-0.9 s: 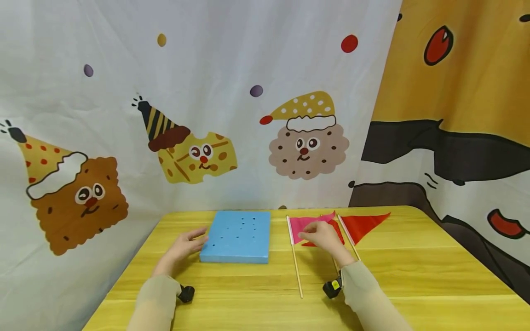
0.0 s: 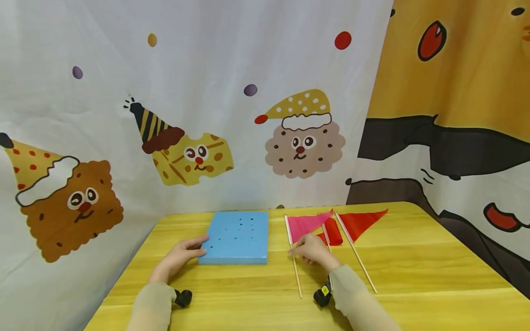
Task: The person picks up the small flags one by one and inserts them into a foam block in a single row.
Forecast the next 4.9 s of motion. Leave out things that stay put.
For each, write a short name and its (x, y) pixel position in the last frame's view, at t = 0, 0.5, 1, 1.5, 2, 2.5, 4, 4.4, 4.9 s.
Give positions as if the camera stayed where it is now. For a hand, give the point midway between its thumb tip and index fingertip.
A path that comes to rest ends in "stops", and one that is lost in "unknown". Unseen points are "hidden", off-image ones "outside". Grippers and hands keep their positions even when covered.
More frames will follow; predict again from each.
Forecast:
pink flag on a stick: (292, 248) (292, 248) (296, 249) (301, 239) (291, 209) (262, 197) (221, 184) (220, 188) (218, 194)
right hand: (295, 256) (296, 258) (301, 256) (302, 243) (293, 220) (266, 209) (220, 195) (220, 198) (219, 204)

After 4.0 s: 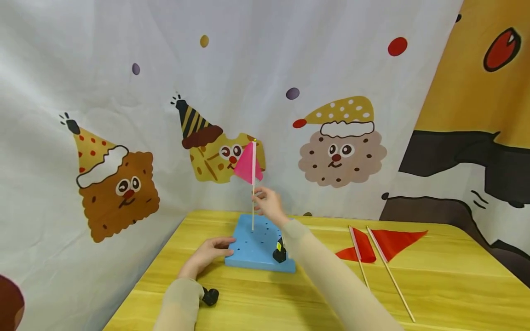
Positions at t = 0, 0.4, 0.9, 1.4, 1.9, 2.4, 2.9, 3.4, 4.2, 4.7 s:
pink flag on a stick: (253, 185) (252, 189) (250, 194) stops
red flag on a stick: (360, 261) (360, 261) (360, 261) (360, 261) (360, 261) (360, 261) (360, 261) (370, 268) (371, 266) (377, 263)
right hand: (253, 196) (251, 199) (250, 205) (250, 206) (259, 207) (315, 219) (358, 252) (367, 267) (369, 276) (369, 266)

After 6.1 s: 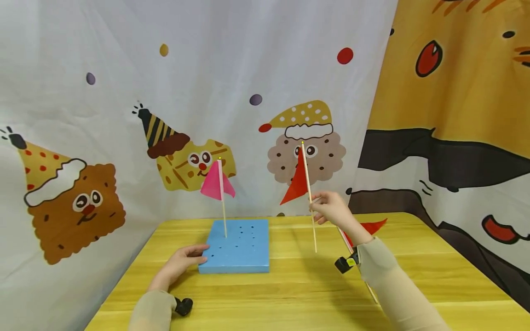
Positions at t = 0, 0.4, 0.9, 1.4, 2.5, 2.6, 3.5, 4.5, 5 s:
red flag on a stick: (309, 191) (276, 183) (255, 187) (241, 188) (238, 196) stops
right hand: (311, 204) (279, 201) (255, 200) (242, 200) (239, 209) (239, 209) (239, 210) (327, 217) (358, 225)

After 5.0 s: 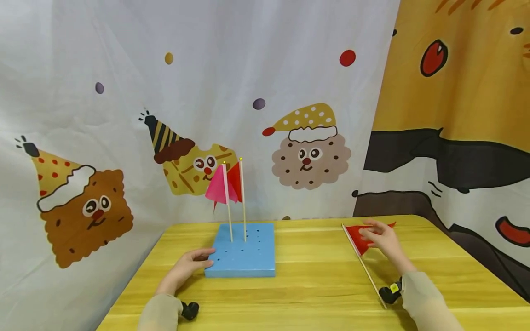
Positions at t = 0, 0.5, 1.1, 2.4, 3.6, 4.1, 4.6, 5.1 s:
red flag on a stick: (361, 259) (361, 259) (360, 260) (361, 257) (351, 225) (339, 207) (314, 198) (288, 191)
right hand: (364, 228) (366, 246) (362, 261) (361, 257) (354, 224) (339, 209) (314, 201) (288, 196)

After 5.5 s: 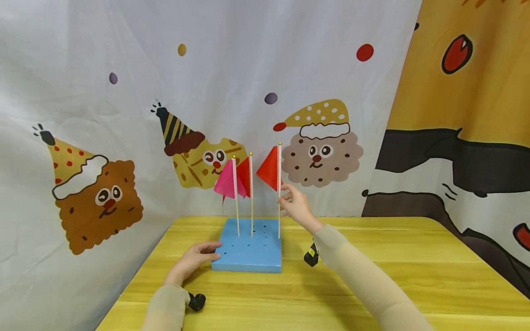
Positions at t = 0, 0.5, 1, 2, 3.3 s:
red flag on a stick: (279, 189) (268, 191) stops
right hand: (280, 195) (268, 196) (267, 199) (266, 202) (285, 205)

